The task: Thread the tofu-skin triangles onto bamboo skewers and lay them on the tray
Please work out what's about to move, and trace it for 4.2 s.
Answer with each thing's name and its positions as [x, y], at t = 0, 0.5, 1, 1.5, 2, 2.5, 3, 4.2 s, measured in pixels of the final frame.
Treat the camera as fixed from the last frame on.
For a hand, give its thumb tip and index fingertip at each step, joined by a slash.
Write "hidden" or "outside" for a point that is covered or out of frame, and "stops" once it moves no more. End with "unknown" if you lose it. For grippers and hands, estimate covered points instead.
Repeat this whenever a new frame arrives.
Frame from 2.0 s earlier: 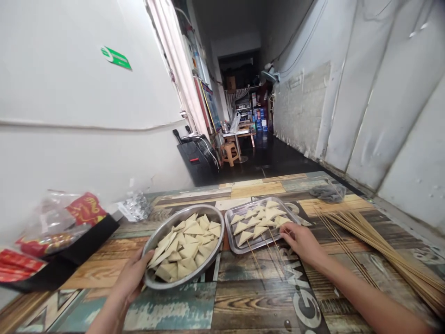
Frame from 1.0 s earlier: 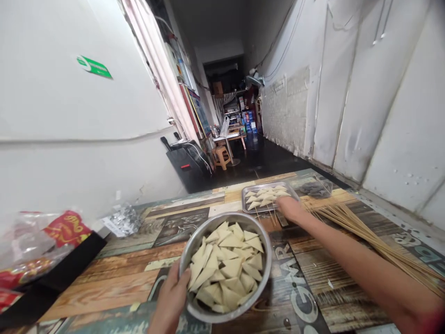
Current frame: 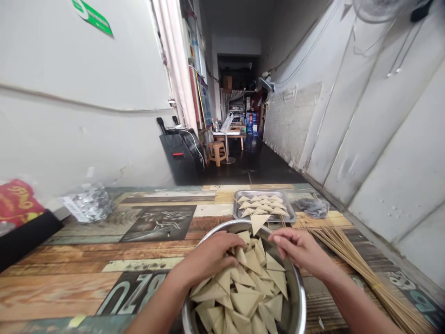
bamboo skewer with tofu-skin triangle: [261, 224] [259, 233] [262, 241] [259, 240] [258, 239] [253, 238] [251, 238] [255, 225]
tofu-skin triangle: [243, 238] [224, 222] [218, 213] [219, 214] [220, 214] [221, 215] [221, 215] [242, 213]
left hand: [240, 262]/[247, 251] [222, 216]/[223, 208] [215, 215]/[216, 214] [215, 215]/[215, 215] [216, 215]/[216, 215] [218, 215]/[219, 215] [217, 213]/[220, 213] [235, 232]/[236, 225]
right hand: [273, 238]/[268, 243] [275, 245]/[267, 247] [282, 257]/[270, 255] [279, 255]/[267, 253] [275, 254]/[265, 252] [272, 255]/[260, 250] [269, 256]/[258, 250] [271, 244]/[261, 236]

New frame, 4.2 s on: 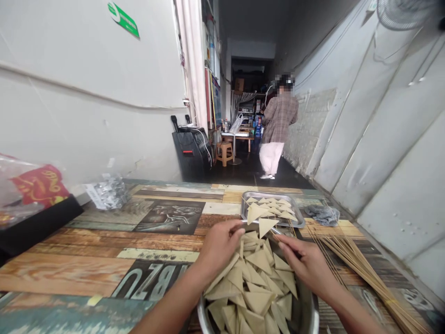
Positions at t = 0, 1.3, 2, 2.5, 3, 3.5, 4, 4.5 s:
bamboo skewer with tofu-skin triangle: [266, 226] [261, 231] [260, 232] [260, 237] [262, 233] [271, 223] stops
tofu-skin triangle: [254, 213] [248, 219] [245, 221] [247, 223] [248, 219] [259, 209] stops
left hand: [246, 231]/[247, 224] [263, 244]/[266, 243] [266, 247]/[262, 249] [264, 249]/[264, 249] [263, 245]/[264, 250] [243, 242]/[247, 236] [249, 261]/[251, 245] [249, 263]/[251, 256]
right hand: [282, 247]/[272, 238] [282, 257]/[274, 241] [280, 260]/[271, 243] [279, 265]/[267, 257] [277, 254]/[266, 257] [283, 240]/[274, 242] stops

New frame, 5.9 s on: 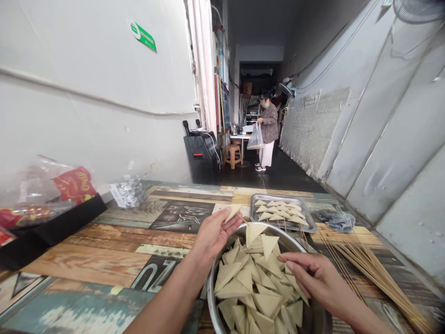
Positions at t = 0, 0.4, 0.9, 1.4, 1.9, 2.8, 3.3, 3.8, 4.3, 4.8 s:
bamboo skewer with tofu-skin triangle: [268, 244] [268, 244] [267, 244] [267, 246] [266, 244] [266, 243] [266, 243] [266, 242] [303, 217] [298, 213]
tofu-skin triangle: [254, 232] [254, 232] [254, 232] [252, 233] [252, 232] [252, 231] [253, 230] [253, 230] [296, 204] [294, 206]
tofu-skin triangle: [233, 212] [231, 212] [235, 213] [234, 214] [236, 215] [239, 217] [242, 219] [243, 219] [293, 196] [292, 201]
left hand: [231, 210]/[231, 210] [230, 210]/[230, 209] [233, 211]/[233, 210] [230, 208]/[233, 207] [232, 211]/[232, 210] [236, 213]/[237, 213] [238, 215]/[241, 214] [240, 215]/[244, 214] [250, 223]/[251, 217] [252, 226]/[253, 219]
right hand: [286, 264]/[277, 265] [286, 263]/[276, 263] [284, 263]/[274, 261] [283, 266]/[273, 262] [284, 267]/[274, 263] [285, 266]/[275, 260] [285, 266]/[275, 260] [285, 265]/[275, 260] [310, 226]/[305, 227] [302, 221]/[304, 223]

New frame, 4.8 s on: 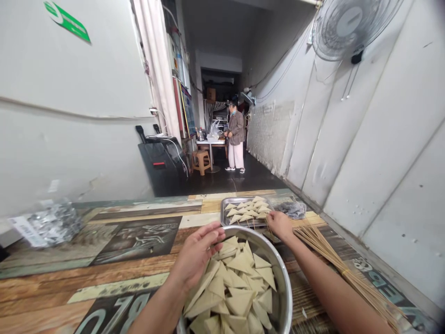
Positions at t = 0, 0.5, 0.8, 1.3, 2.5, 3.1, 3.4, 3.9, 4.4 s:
bamboo skewer: hidden hidden [315, 235] [270, 216] [248, 226] [246, 226] [247, 226] [247, 228] [241, 229]
tofu-skin triangle: hidden hidden hidden hidden [229, 244] [230, 244] [230, 243] [211, 222] [205, 217]
left hand: [220, 231]/[222, 223] [228, 237]/[226, 228] [233, 244]/[231, 235] [224, 231]/[224, 225] [189, 225]/[191, 220] [228, 253]/[232, 252] [224, 245]/[227, 255] [208, 218]/[208, 218] [208, 220]/[203, 208]
right hand: [268, 217]/[270, 218] [301, 218]/[304, 215] [305, 217]/[308, 215] [275, 215]/[273, 219] [261, 231]/[259, 236] [261, 230]/[260, 236] [261, 230]/[260, 236] [260, 230]/[258, 235] [257, 237]/[251, 236]

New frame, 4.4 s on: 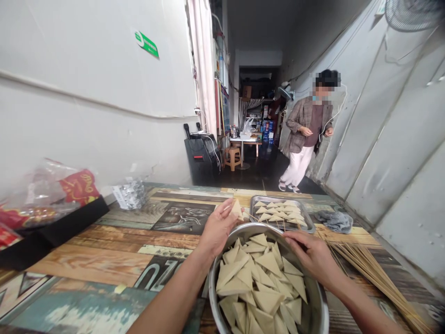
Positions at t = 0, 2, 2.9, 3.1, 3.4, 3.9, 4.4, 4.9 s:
left hand: [240, 213]/[236, 201] [231, 209]/[225, 199] [234, 213]/[235, 208] [232, 211]/[232, 208] stops

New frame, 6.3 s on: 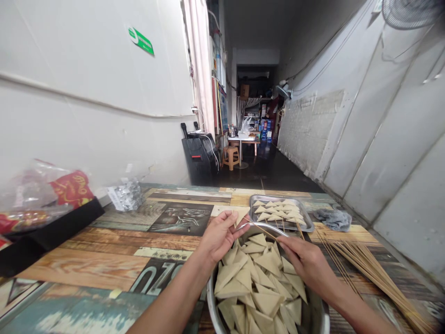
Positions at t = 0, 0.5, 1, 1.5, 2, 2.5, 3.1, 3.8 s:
tofu-skin triangle: [240, 214] [243, 215] [254, 225] [266, 228] [266, 230] [266, 230] [269, 227] [264, 231]
tofu-skin triangle: hidden hidden hidden hidden hidden [239, 257] [239, 257] [227, 207]
left hand: [239, 215]/[234, 216] [241, 215]/[235, 217] [251, 224]/[246, 228] [248, 243]/[246, 236] [238, 267]/[251, 259] [233, 253]/[247, 254] [234, 252]/[245, 256] [224, 207]/[227, 205]

